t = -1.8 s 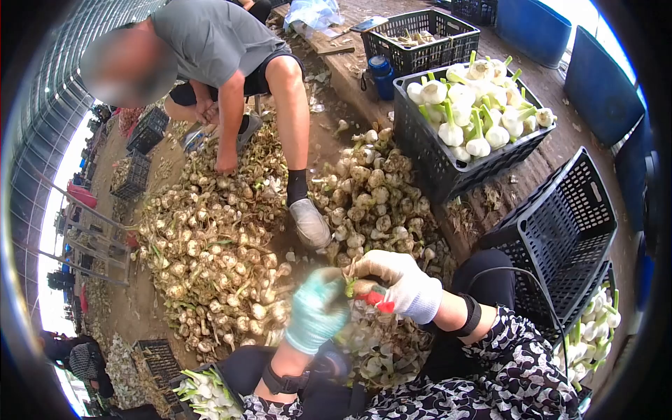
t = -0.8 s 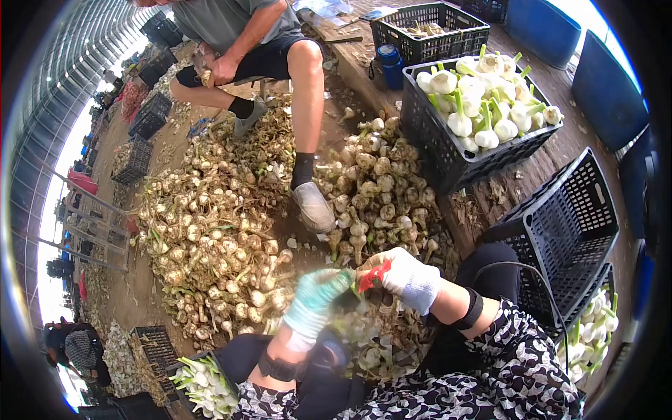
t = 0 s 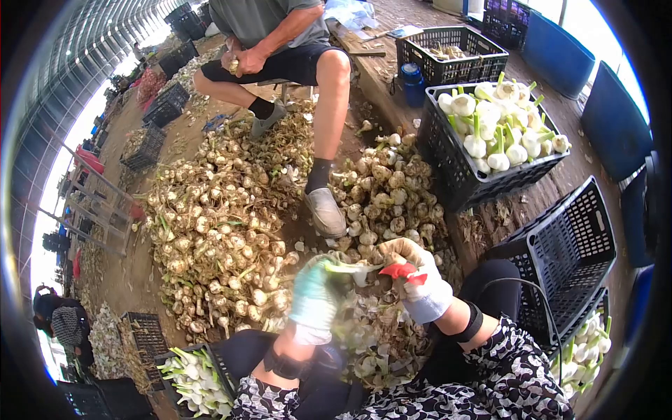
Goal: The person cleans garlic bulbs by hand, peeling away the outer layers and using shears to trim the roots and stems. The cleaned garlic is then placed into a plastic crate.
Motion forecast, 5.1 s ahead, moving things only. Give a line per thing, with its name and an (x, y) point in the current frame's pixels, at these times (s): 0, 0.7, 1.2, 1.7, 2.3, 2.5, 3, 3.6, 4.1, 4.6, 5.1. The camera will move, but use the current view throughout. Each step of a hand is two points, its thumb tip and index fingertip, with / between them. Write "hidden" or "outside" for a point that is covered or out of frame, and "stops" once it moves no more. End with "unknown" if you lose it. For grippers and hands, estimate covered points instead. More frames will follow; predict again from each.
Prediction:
red-handled cutting tool: (400, 272) (374, 298) (391, 253) (423, 220) (400, 242) (405, 242) (394, 266) (376, 269) (358, 271) (402, 268) (403, 272)
garlic bulb with stem: (341, 273) (341, 275) (370, 274) (403, 237) (324, 274) (208, 315) (171, 396) hidden hidden hidden hidden
garlic bulb with stem: hidden hidden hidden hidden hidden hidden hidden hidden (341, 259) (347, 263) (362, 258)
left hand: (334, 261)/(338, 262) (340, 262)/(346, 263) (344, 264)/(346, 264) (379, 305)/(374, 297) (327, 284)/(323, 258) (226, 327)/(191, 294) (159, 391)/(169, 393) (276, 265)/(277, 253) (306, 262)/(304, 248) (369, 283)/(340, 235) (380, 272)/(355, 235)
right hand: (386, 253)/(380, 251) (357, 283)/(358, 254) (379, 248)/(377, 242) (413, 218)/(404, 216) (389, 235)/(381, 222) (394, 236)/(388, 226) (377, 261)/(371, 251) (395, 284)/(395, 266) (339, 271)/(340, 233) (384, 255)/(379, 241) (383, 265)/(375, 241)

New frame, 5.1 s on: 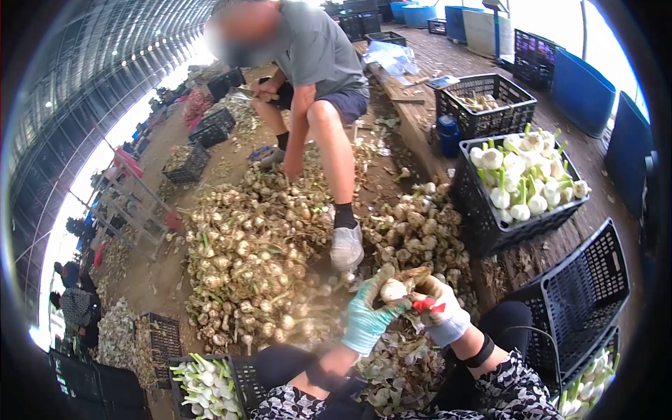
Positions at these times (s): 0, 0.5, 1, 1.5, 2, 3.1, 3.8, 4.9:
red-handled cutting tool: (426, 306) (426, 302) (415, 309) (435, 287) (429, 299) (418, 319) (416, 318) (412, 315)
garlic bulb with stem: (394, 292) (399, 301) (385, 295) (392, 293) (396, 303) (387, 314) (387, 316) (384, 309)
left hand: (408, 304)/(390, 272) (413, 313)/(395, 277) (380, 291)/(380, 280) (387, 299)/(389, 277) (402, 316)/(392, 284) (401, 328)/(395, 292) (391, 328)/(385, 294) (389, 308)/(388, 291)
right hand: (411, 298)/(406, 279) (430, 302)/(409, 285) (403, 299)/(402, 291) (428, 280)/(427, 275) (417, 296)/(413, 285) (413, 314)/(404, 300) (404, 310)/(405, 305) (403, 305)/(400, 309)

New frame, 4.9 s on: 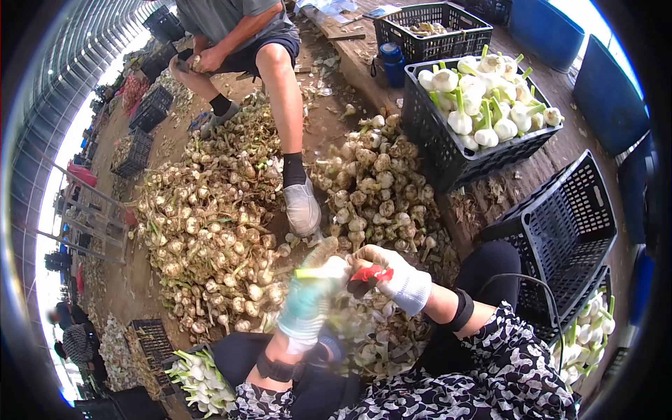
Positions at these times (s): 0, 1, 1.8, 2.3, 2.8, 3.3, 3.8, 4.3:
red-handled cutting tool: (371, 274) (365, 270) (352, 355) (350, 290) (359, 256) (371, 287) (363, 272) (350, 251)
garlic bulb with stem: (334, 271) (332, 276) (303, 281) (320, 276) (330, 266) (255, 283) (185, 402) hidden
left hand: (338, 272)/(336, 248) (313, 262)/(321, 243) (276, 249)/(303, 244) (285, 250)/(318, 249) (294, 245)/(322, 250) (203, 270)/(240, 267) (183, 398)/(185, 401) (193, 368)/(182, 346)
right hand: (356, 264)/(356, 267) (357, 263)/(359, 261) (339, 339)/(329, 333) (331, 275)/(330, 248) (345, 252)/(339, 248) (368, 283)/(378, 277) (404, 233)/(410, 216) (358, 251)/(345, 240)

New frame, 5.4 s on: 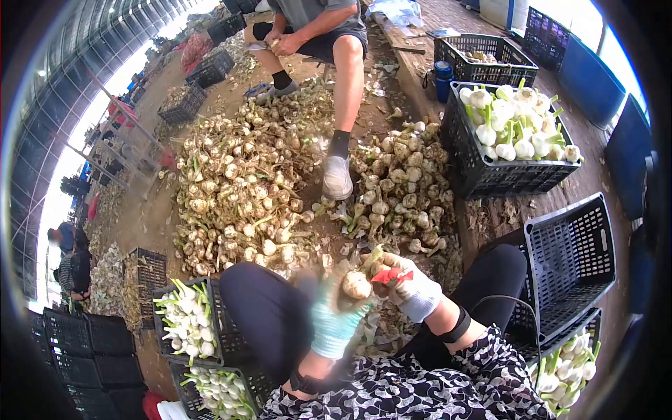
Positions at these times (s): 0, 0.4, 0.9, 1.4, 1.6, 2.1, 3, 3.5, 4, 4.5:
red-handled cutting tool: (390, 276) (386, 285) (387, 281) (384, 288) (401, 269) (393, 281) (392, 283) (387, 294) (394, 276) (387, 292)
garlic bulb with stem: (356, 285) (357, 289) (357, 285) (354, 270) (356, 273) (355, 282) (363, 284) (359, 284) stops
left hand: (380, 300)/(350, 265) (376, 302)/(349, 269) (376, 300)/(350, 268) (358, 276)/(349, 259) (356, 282)/(351, 261) (368, 297)/(347, 262) (374, 299)/(357, 263) (371, 297)/(351, 262) (368, 302)/(358, 267) (365, 300)/(350, 264)
right hand: (384, 276)/(370, 272) (388, 283)/(366, 273) (383, 281)/(369, 277) (374, 278)/(373, 266) (393, 270)/(384, 265) (390, 278)/(380, 258) (379, 281)/(368, 276) (375, 287)/(375, 279) (384, 273)/(375, 270) (376, 283)/(373, 276)

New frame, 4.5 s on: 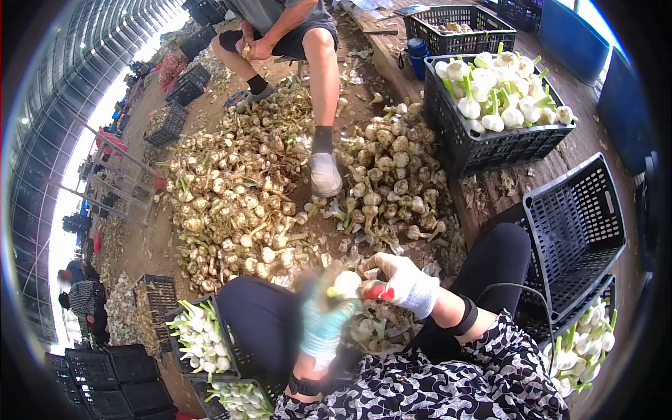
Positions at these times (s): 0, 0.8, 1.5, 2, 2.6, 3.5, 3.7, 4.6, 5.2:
red-handled cutting tool: (379, 293) (378, 292) (375, 290) (381, 277) (349, 323) (370, 279) (373, 280) (429, 339) (430, 302)
garlic bulb with stem: (346, 285) (346, 281) (344, 289) (320, 295) (314, 313) (208, 374) hidden hidden hidden
left hand: (357, 304)/(337, 268) (352, 298)/(340, 274) (343, 288)/(342, 271) (297, 280)/(316, 270) (290, 290)/(311, 287) (214, 373)/(205, 370) (195, 377)/(194, 374) (181, 374)/(180, 361) (184, 356)/(186, 356)
right hand: (365, 285)/(363, 277) (365, 282)/(364, 278) (362, 281)/(361, 267) (370, 269)/(367, 258) (329, 312)/(332, 303) (356, 273)/(353, 270) (357, 275)/(355, 273) (408, 324)/(403, 323) (409, 285)/(407, 283)

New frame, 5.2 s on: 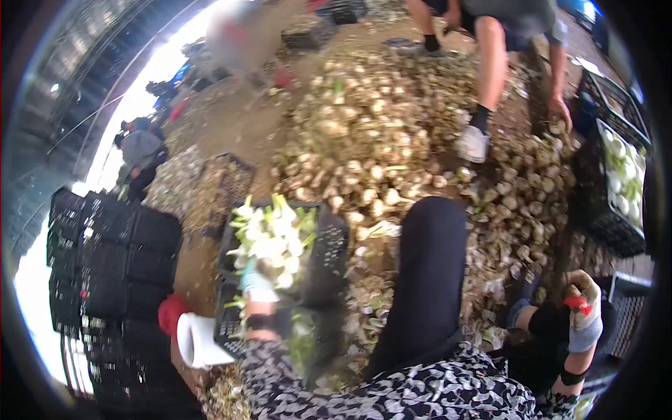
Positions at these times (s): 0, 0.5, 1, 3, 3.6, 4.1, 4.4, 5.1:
red-handled cutting tool: (576, 303) (541, 290) (558, 239) (533, 243) (575, 224) (545, 210) (550, 214) (554, 207)
peeled garlic bulb with green stem: (259, 269) (536, 258) (557, 229) hidden hidden hidden hidden hidden
left hand: (254, 255)/(256, 256) (520, 256)/(523, 238) (522, 171)/(523, 166) (509, 177)/(518, 184) (544, 218)/(528, 183) (547, 222)/(530, 176) (544, 216)/(530, 176) (534, 220)/(541, 174)
right hand: (571, 284)/(567, 282) (535, 283)/(539, 224) (561, 232)/(551, 222) (531, 215)/(539, 172) (571, 205)/(566, 195) (543, 196)/(538, 185) (546, 200)/(538, 188) (561, 206)/(541, 195)

